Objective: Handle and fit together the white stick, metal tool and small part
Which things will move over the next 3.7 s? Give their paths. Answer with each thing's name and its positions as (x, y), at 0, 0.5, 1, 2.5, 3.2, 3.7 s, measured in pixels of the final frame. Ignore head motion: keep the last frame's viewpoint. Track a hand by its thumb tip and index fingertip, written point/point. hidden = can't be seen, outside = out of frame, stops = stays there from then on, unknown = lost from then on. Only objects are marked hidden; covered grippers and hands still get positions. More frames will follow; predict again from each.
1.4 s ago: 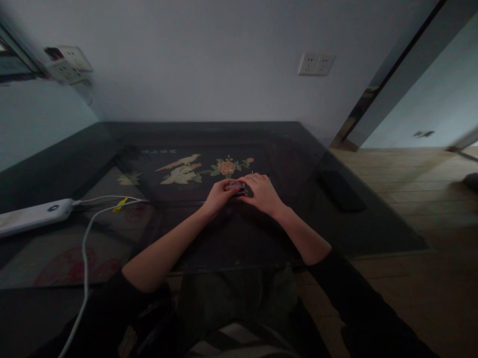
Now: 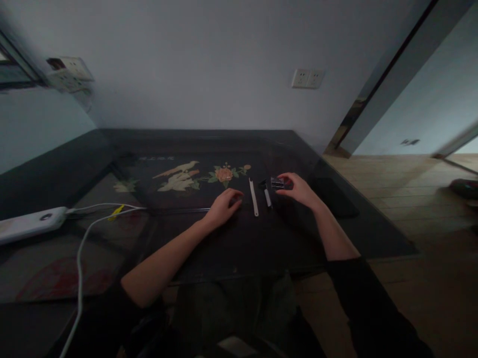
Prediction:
small black metal clip tool: (281, 183) (282, 194) stops
left hand: (241, 201)/(244, 197) (254, 215)/(259, 204) (256, 216)/(259, 201) (255, 216)/(257, 204) (254, 216)/(258, 203) (252, 204)/(256, 192)
right hand: (277, 191)/(276, 179) (281, 201)/(278, 190) (275, 192)/(277, 188) (274, 189)/(277, 182) (278, 199)/(276, 188) (274, 176)/(270, 177)

